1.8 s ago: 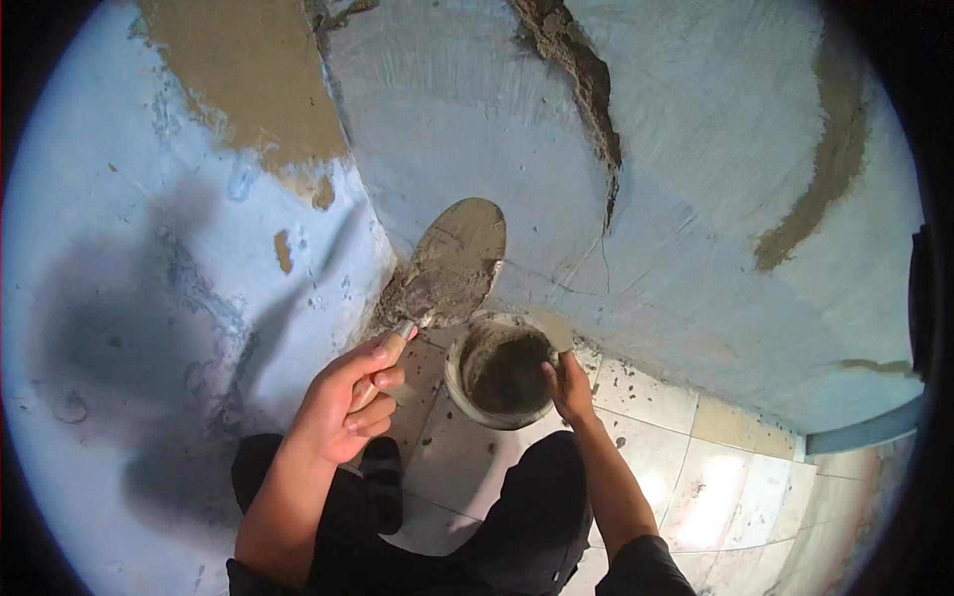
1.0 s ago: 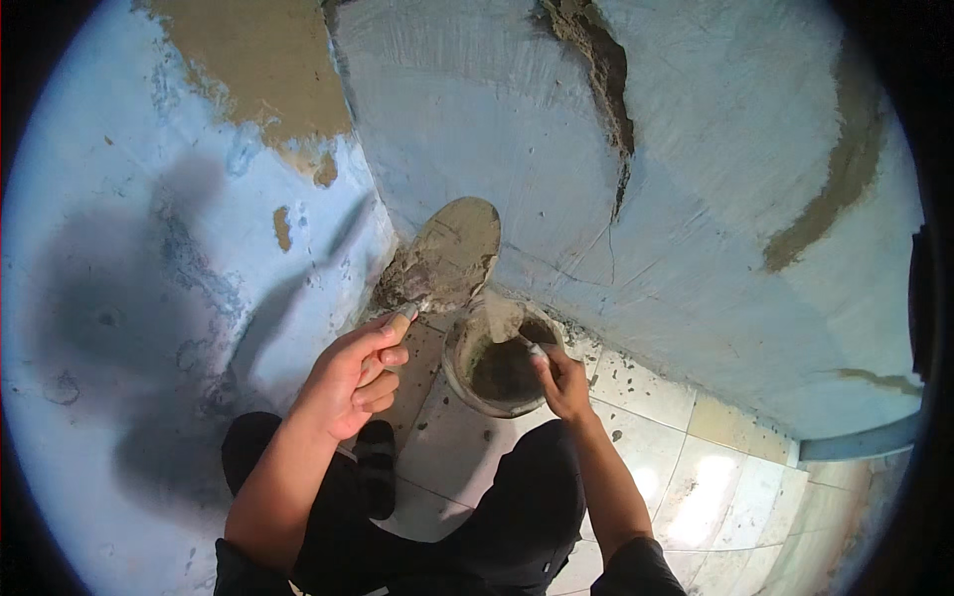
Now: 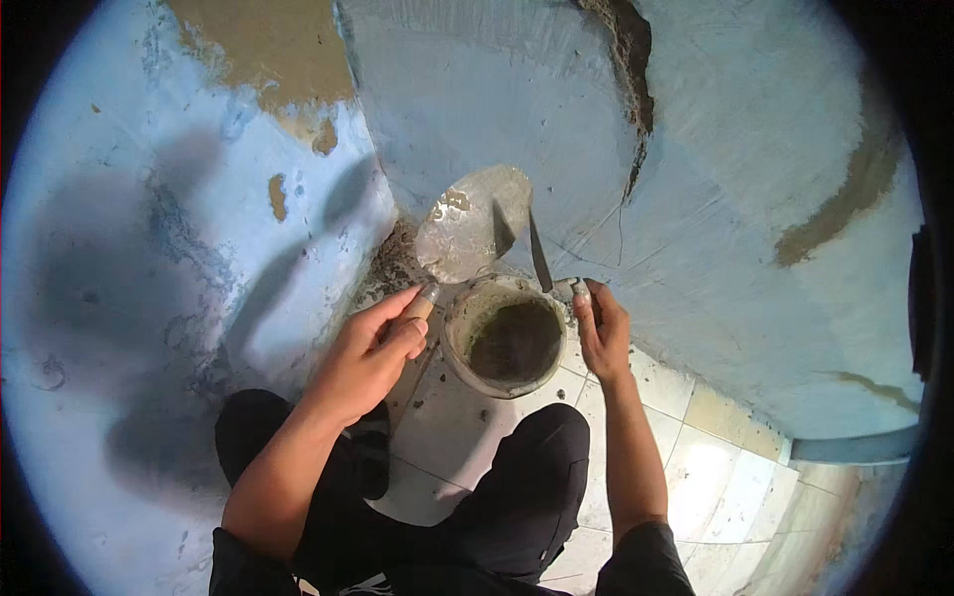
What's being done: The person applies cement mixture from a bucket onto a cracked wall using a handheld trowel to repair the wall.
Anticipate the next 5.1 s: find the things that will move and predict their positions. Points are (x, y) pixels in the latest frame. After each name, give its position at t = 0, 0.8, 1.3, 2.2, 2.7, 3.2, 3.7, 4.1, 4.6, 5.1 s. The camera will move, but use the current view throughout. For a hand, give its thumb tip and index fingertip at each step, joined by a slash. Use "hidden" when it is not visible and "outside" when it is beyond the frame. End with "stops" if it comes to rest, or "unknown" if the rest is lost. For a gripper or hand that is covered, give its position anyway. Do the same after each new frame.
large oval-bladed trowel: (467, 232) (402, 193) (404, 217) (397, 209) (397, 212) (393, 224) (401, 196) (396, 212) (398, 224) (431, 218)
small pointed trowel: (543, 268) (506, 291) (346, 18) outside outside (250, 15) (214, 68) outside (246, 17) (502, 254)
left hand: (422, 323)/(428, 289) (389, 269)/(401, 269) (417, 277)/(422, 278) (417, 258)/(434, 268) (420, 260)/(428, 268) (413, 256)/(428, 264) (410, 258)/(425, 269) (413, 261)/(422, 272) (411, 259)/(417, 269) (436, 280)/(434, 295)
right hand: (575, 299)/(579, 287) (517, 321)/(490, 335) (384, 60)/(372, 76) outside/(341, 1) (316, 19)/(336, 15) (291, 52)/(315, 36) (253, 102)/(274, 80) outside (295, 59)/(306, 49) (517, 316)/(512, 311)

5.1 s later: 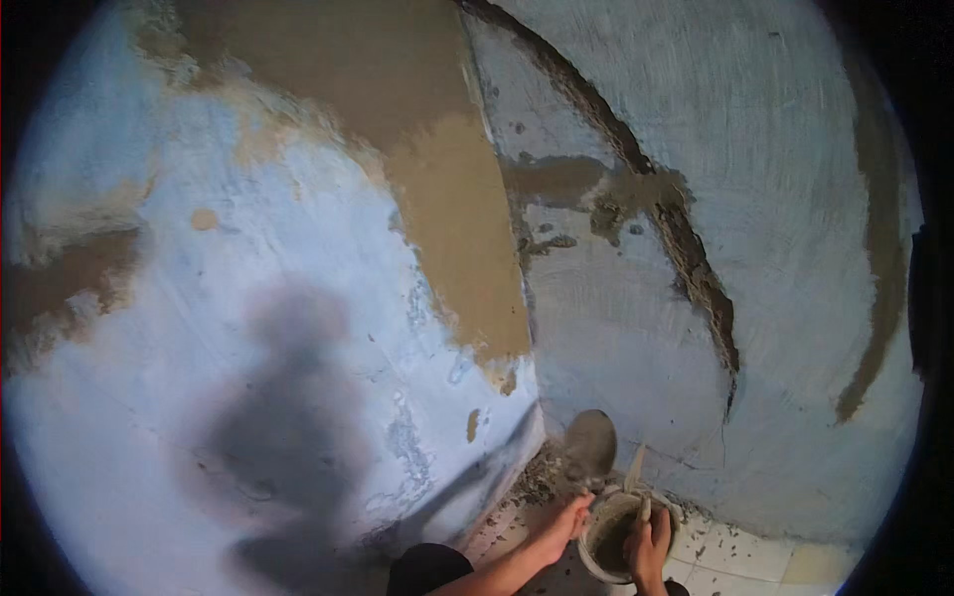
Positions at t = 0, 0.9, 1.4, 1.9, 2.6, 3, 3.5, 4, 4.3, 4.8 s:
large oval-bladed trowel: (587, 450) (607, 473) (614, 477) (631, 458) (460, 259) (469, 257) (398, 251) (359, 231) (459, 214) (424, 228)
small pointed trowel: (637, 474) (589, 535) (574, 513) (558, 490) hidden hidden (466, 543) (442, 548) (450, 544) hidden
left hand: (588, 495)/(584, 505) (586, 530)/(592, 524) (593, 539)/(594, 534) (590, 547)/(598, 518) (512, 587)/(509, 570) outside outside outside (483, 593)/(484, 591) outside
right hand: (644, 518)/(641, 515) (585, 559)/(592, 546) (592, 561)/(591, 550) (607, 526)/(600, 530) (452, 328)/(443, 375) (456, 316)/(442, 364) (406, 312)/(401, 369) (391, 295)/(381, 353) (467, 271)/(454, 321) (430, 282)/(422, 337)

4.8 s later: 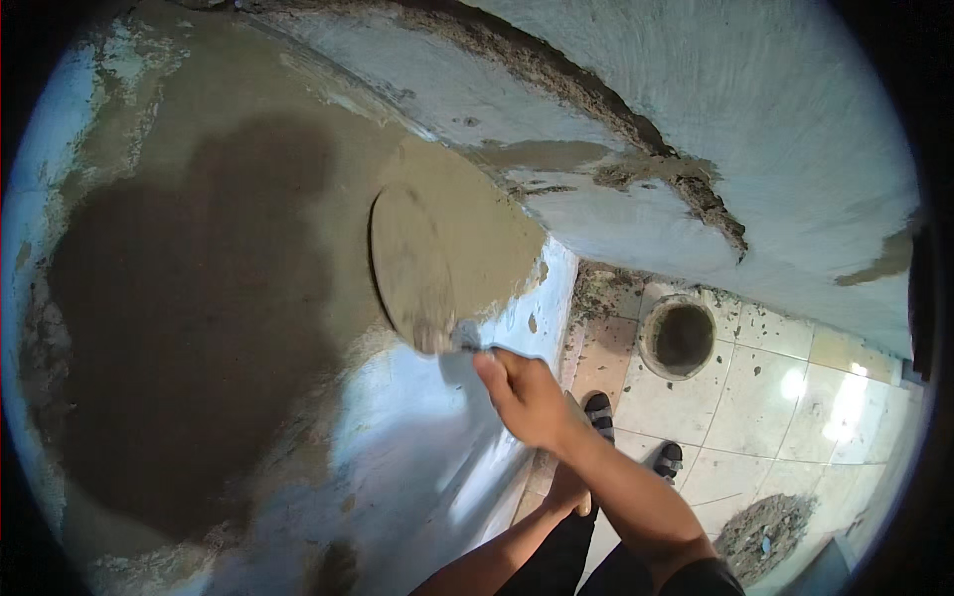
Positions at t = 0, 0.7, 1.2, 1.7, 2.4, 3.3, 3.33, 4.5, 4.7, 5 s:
large oval-bladed trowel: (414, 277) (485, 235) (465, 265) (434, 299) (463, 295) (482, 298) (480, 283) (455, 269) (456, 180) (472, 282)
small pointed trowel: hidden hidden hidden (563, 412) hidden (599, 337) stops
left hand: (596, 463)/(595, 455) (609, 444)/(606, 432) (591, 448)/(588, 437) (588, 445)/(589, 441) (616, 417)/(614, 413) (618, 358)/(618, 354) stops
right hand: (475, 357)/(494, 388) (504, 323)/(513, 361) (489, 342)/(495, 374) (480, 380)/(493, 404) (524, 363)/(540, 382) (541, 322)/(557, 322) (542, 318)/(556, 318) (532, 301)/(550, 300) (526, 218)/(546, 232) (533, 302)/(548, 299)

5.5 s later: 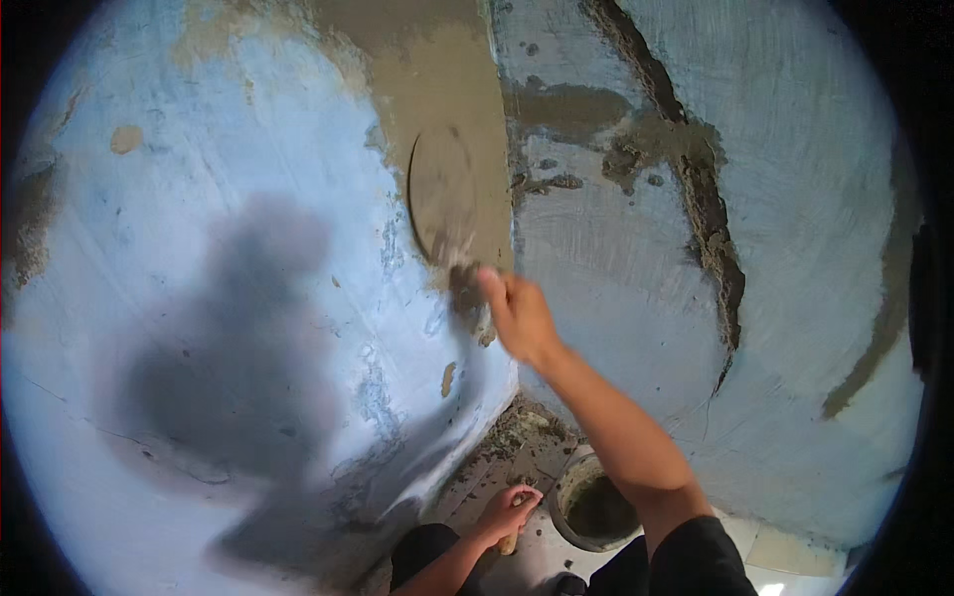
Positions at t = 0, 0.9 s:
large oval-bladed trowel: (444, 204) (482, 170)
right hand: (488, 278)/(501, 308) (513, 253)/(517, 293)

